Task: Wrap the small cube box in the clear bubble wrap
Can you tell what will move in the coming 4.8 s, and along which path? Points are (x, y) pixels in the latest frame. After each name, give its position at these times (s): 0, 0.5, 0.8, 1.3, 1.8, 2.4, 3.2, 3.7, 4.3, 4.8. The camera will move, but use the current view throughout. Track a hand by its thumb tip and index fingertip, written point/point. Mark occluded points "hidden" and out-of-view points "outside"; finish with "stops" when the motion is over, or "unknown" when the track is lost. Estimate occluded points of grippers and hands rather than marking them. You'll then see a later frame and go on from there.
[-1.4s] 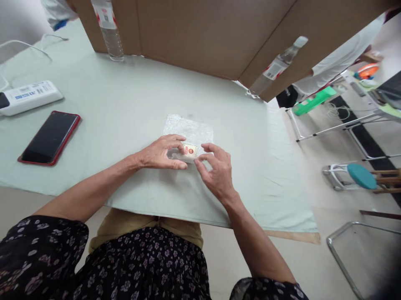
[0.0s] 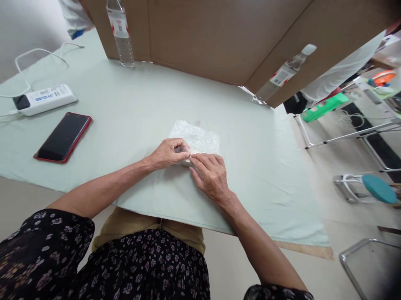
small cream cube box with red print: (189, 158) (189, 157) hidden hidden hidden (198, 159) (201, 162) (197, 163) stops
clear bubble wrap sheet: (194, 142) (193, 144) (192, 143) (192, 142) (203, 145) (204, 151) stops
left hand: (189, 154)/(187, 154) (181, 145)/(179, 144) (171, 152)/(162, 145) (178, 154)/(173, 154) (191, 152)/(187, 154) (190, 158)/(195, 154) (195, 162)/(199, 159) (194, 165)/(199, 147) (196, 165)/(199, 153) (196, 165)/(202, 150)
right hand: (191, 167)/(186, 160) (188, 165)/(182, 155) (187, 165)/(182, 155) (188, 164)/(183, 155) (188, 167)/(186, 160) (213, 159)/(222, 151) (204, 154)/(212, 140) (197, 168)/(202, 141) (212, 157)/(214, 142) (211, 147)/(215, 140)

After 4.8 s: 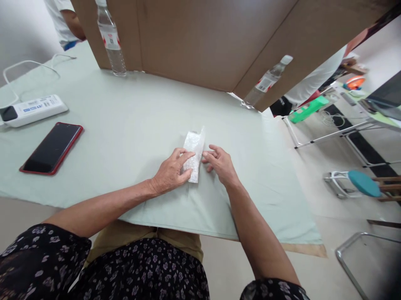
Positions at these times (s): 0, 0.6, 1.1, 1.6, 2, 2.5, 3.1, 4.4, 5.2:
clear bubble wrap sheet: (194, 154) (194, 157) (192, 170) (189, 169) (189, 160) (189, 160) (189, 162) (187, 169) (184, 164)
left hand: (189, 169)/(194, 155) (187, 170)/(195, 163) (188, 169)/(190, 159) (184, 166)/(189, 160) (186, 168)/(190, 157) (186, 168)/(191, 155) (189, 169)/(192, 161) (190, 158)/(188, 154) (180, 158)/(183, 152)
right hand: (202, 151)/(206, 144) (194, 145)/(196, 146) (195, 168)/(191, 167) (193, 170)/(188, 163) (193, 158)/(190, 154) (186, 172)/(189, 155) (190, 172)/(195, 147) (192, 165)/(188, 163) (185, 176)/(181, 170)

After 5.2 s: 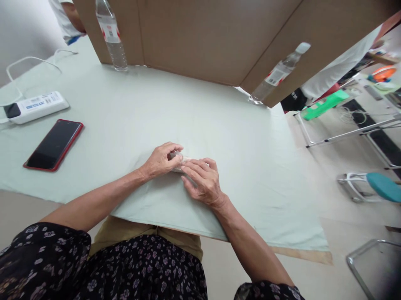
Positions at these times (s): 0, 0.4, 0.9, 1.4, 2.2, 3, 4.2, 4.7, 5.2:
small cream cube box with red print: (182, 164) (181, 162) (183, 167) (184, 165) (184, 160) (185, 164) (182, 169) (190, 159) (189, 160)
clear bubble wrap sheet: (183, 163) (182, 161) (184, 164) (185, 163) (184, 158) (185, 163) (182, 168) (190, 159) (189, 160)
left hand: (180, 157)/(183, 151) (179, 156)/(183, 149) (180, 166)/(187, 150) (186, 164)/(186, 147) (182, 167)/(186, 142) (188, 166)/(185, 144) (187, 161)/(185, 149) (179, 151)/(177, 141) (183, 168)/(185, 141)
right hand: (183, 175)/(179, 170) (183, 173)/(183, 158) (179, 181)/(188, 148) (186, 173)/(195, 151) (184, 172)/(192, 148) (186, 173)/(188, 159) (182, 175)/(182, 160) (187, 168)/(191, 152) (200, 160)/(197, 157)

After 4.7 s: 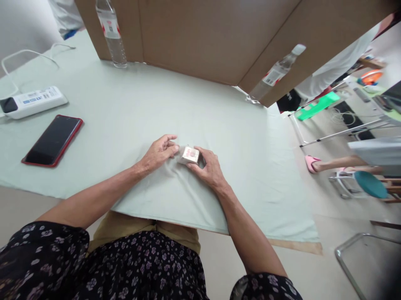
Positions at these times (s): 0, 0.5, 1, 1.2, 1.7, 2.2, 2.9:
small cream cube box with red print: (190, 156) (189, 157) (189, 158) (192, 162) (190, 166) (190, 170) (182, 180)
clear bubble wrap sheet: (190, 156) (189, 157) (189, 158) (193, 161) (192, 163) (193, 161) (188, 168)
left hand: (180, 147)/(177, 138) (183, 165)/(185, 139) (182, 165)/(191, 141) (188, 170)/(193, 143) (189, 172)/(191, 144) (192, 174)/(193, 143) (187, 156)/(189, 155)
right hand: (187, 164)/(191, 149) (200, 157)/(197, 154) (196, 157)/(192, 159) (204, 153)/(200, 153) (209, 151)/(207, 145) (208, 147)/(206, 155) (214, 148)/(214, 154)

